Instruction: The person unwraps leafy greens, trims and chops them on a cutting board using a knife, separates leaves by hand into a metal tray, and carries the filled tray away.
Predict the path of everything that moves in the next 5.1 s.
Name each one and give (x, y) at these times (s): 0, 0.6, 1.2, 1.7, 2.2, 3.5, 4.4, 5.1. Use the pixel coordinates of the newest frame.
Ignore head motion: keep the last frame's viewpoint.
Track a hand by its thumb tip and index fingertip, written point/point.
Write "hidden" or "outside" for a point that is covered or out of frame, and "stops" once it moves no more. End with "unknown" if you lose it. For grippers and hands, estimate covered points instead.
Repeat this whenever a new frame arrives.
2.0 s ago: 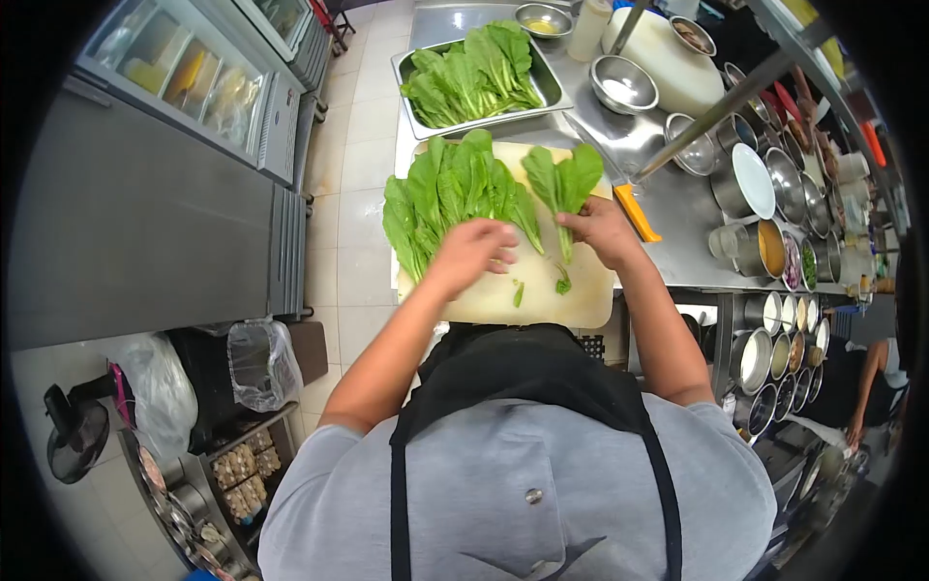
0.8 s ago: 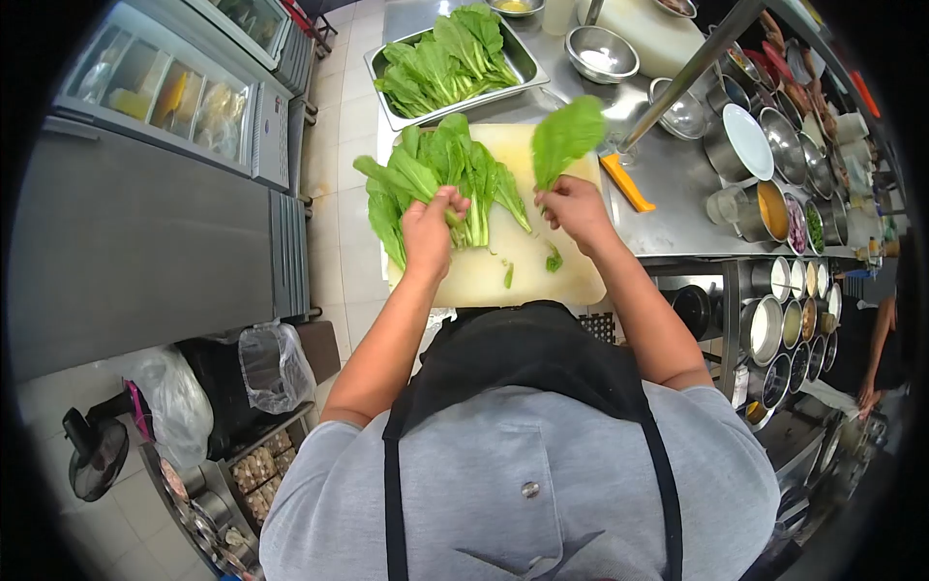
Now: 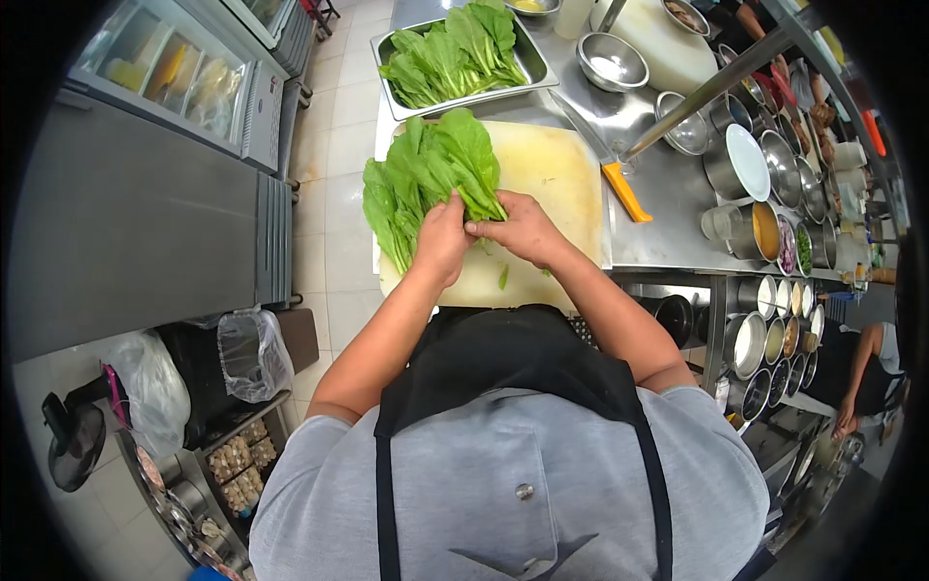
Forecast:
bunch of leafy greens: (436, 182) (434, 179) (463, 188) (467, 193) (465, 193) (481, 187) (487, 186) (463, 171)
left hand: (453, 190)/(477, 193) (405, 205)/(427, 208) (522, 220)/(518, 225) (499, 240)/(506, 241) (511, 224)/(513, 234) (539, 235)/(538, 240) (491, 216)/(493, 222) (486, 205)/(472, 199)
right hand: (474, 222)/(476, 210) (473, 226)/(498, 216) (544, 220)/(545, 223) (531, 231)/(528, 234) (517, 247)/(517, 242) (537, 234)/(533, 232) (547, 220)/(552, 197) (545, 214)/(550, 215)

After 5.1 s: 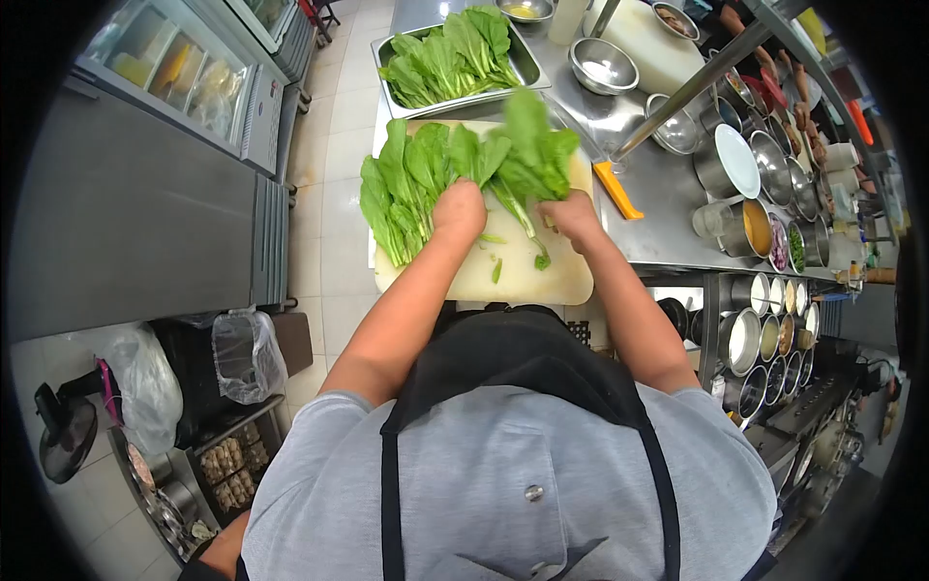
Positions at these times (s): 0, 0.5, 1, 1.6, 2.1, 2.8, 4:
left hand: (480, 200)/(466, 195) (515, 203)/(515, 204) (403, 192)/(402, 189) (443, 209)/(438, 199) (416, 208)/(409, 190) (405, 223)/(383, 207) (477, 193)/(494, 191)
right hand: (537, 209)/(542, 210) (542, 207)/(533, 202) (519, 212)/(533, 207) (517, 211)/(548, 200) (486, 209)/(493, 196) (467, 198)/(479, 194) (494, 212)/(497, 215)

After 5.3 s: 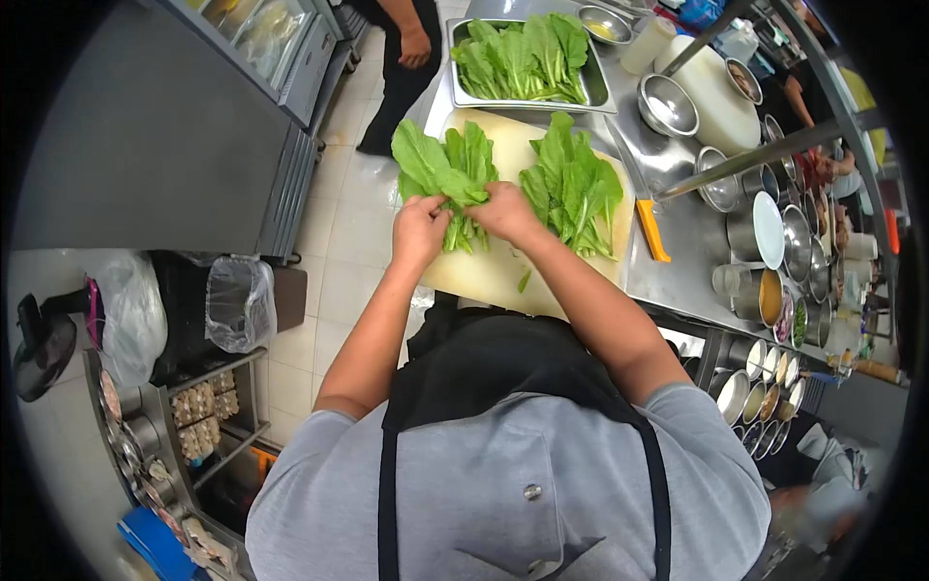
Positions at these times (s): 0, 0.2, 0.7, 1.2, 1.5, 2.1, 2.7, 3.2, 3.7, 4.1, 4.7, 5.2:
bunch of leafy greens: (486, 177) (491, 178) (498, 178) (508, 200) (536, 181) (496, 179) (505, 184) (536, 186) (536, 199) (491, 187) (514, 182) (532, 213)
left hand: (447, 214)/(443, 200) (449, 204)/(443, 193) (493, 185)/(494, 198) (504, 180)/(504, 197) (560, 207)/(546, 205) (460, 203)/(439, 191) (466, 202)/(430, 184) (511, 238)/(475, 203) (459, 226)/(475, 221) (210, 295)/(218, 287) (426, 245)/(449, 173) (519, 233)/(537, 195)
right hand: (467, 214)/(483, 199) (503, 201)/(506, 201) (506, 218)/(502, 204) (514, 226)/(513, 210) (592, 215)/(599, 202) (495, 196)/(513, 190) (530, 192)/(546, 194) (568, 188)/(587, 182) (444, 245)/(467, 186) (485, 195)/(494, 164) (496, 225)/(573, 190) (602, 216)/(620, 176)

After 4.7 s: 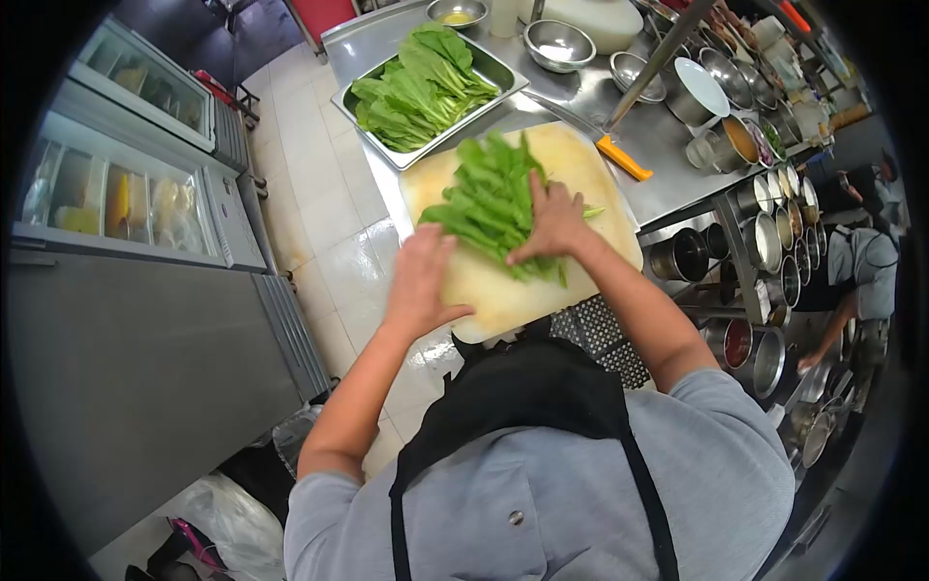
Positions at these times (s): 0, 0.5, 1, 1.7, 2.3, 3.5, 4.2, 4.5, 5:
knife with orange handle: (592, 134) (592, 134) (622, 147) (587, 247) (550, 233) (641, 190) (622, 212) (640, 211) (675, 216)
bunch of leafy greens: (498, 203) (528, 218) (524, 210) (522, 219) (516, 214) (494, 224) stops
left hand: (470, 307)/(451, 236) (532, 242)/(523, 201) (537, 236)/(506, 216) (534, 250)/(506, 223) (500, 254)/(469, 235) (578, 160)/(568, 154) (559, 178)/(542, 175) (544, 173)/(533, 163) (612, 211)/(607, 208)
right hand: (511, 249)/(549, 176) (589, 183)/(579, 139) (636, 175)/(637, 163) (611, 276)/(618, 268) (576, 262)/(581, 254) (658, 221)/(663, 218) (644, 237)/(645, 233) (662, 239)/(664, 235) (687, 245)/(689, 243)

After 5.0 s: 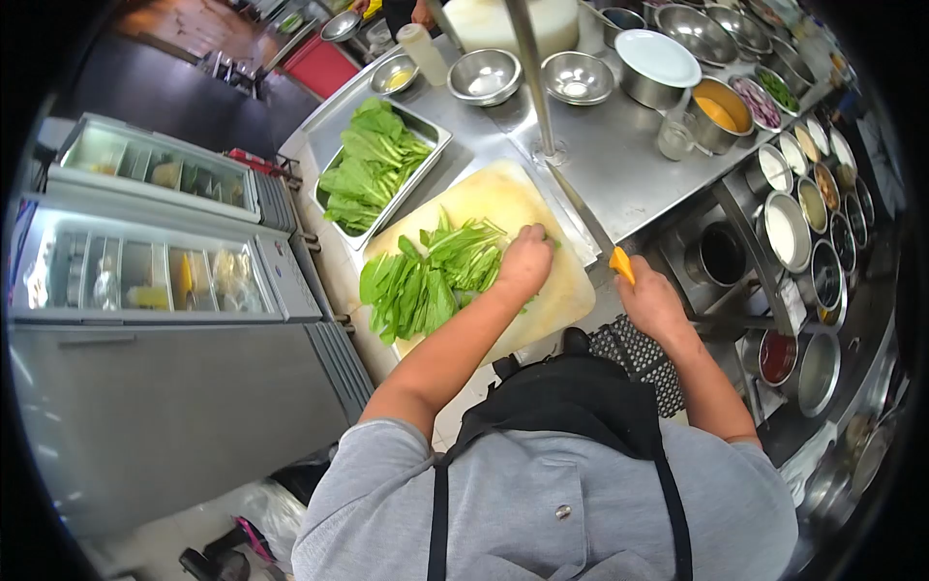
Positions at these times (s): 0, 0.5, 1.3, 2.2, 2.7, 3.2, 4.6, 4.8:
knife with orange handle: (605, 244) (577, 206) (569, 229) (498, 287) (525, 282) (528, 273) (523, 231) (518, 234)
bunch of leafy greens: (372, 167) (372, 167) (372, 167) (373, 175) (365, 184) (366, 176) (461, 205) (460, 209)
left hand: (544, 250)/(543, 247) (392, 348)/(386, 343) (308, 295)/(301, 276) (378, 190)/(384, 164) (355, 226)/(381, 163) (379, 196)/(370, 165) (479, 233)/(448, 190) (480, 234)/(448, 197)
right hand: (621, 278)/(632, 272) (585, 243)/(588, 235) (581, 258)/(588, 249) (510, 310)/(519, 293) (528, 306)/(540, 294) (533, 294)/(544, 282) (539, 259)/(552, 254) (533, 261)/(548, 256)

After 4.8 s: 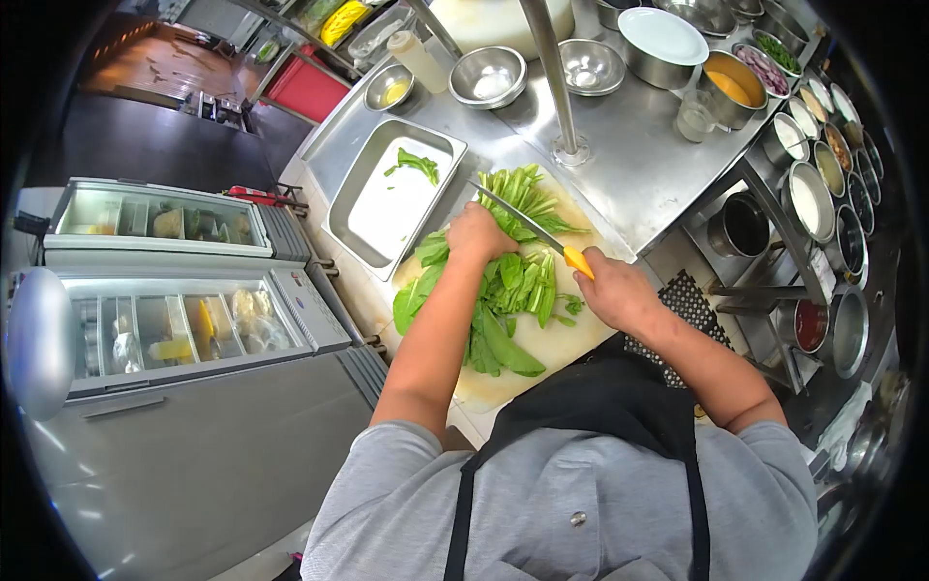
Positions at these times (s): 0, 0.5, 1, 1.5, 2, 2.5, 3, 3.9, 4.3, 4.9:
knife with orange handle: (557, 245) (552, 247) (535, 242) (527, 249) (528, 253) (539, 263) (532, 260) stops
bunch of leafy greens: (491, 225) (489, 231) (493, 230) (430, 257) (349, 201) (370, 209) stops
left hand: (516, 249)/(474, 213) (514, 255)/(480, 228) (518, 254)/(487, 230) (424, 228)/(427, 208) (367, 225)/(365, 184) (545, 246)/(546, 224) (509, 174)/(496, 166) (523, 214)/(509, 182) (440, 175)/(417, 162) (479, 246)/(440, 239)
right hand: (581, 276)/(595, 268) (578, 277)/(591, 266) (565, 269)/(562, 255) (561, 275)/(560, 261) (559, 281)/(555, 258) (563, 288)/(556, 260) (562, 294)/(562, 264) (532, 214)/(510, 173) (450, 160)/(417, 148) (558, 280)/(559, 258)

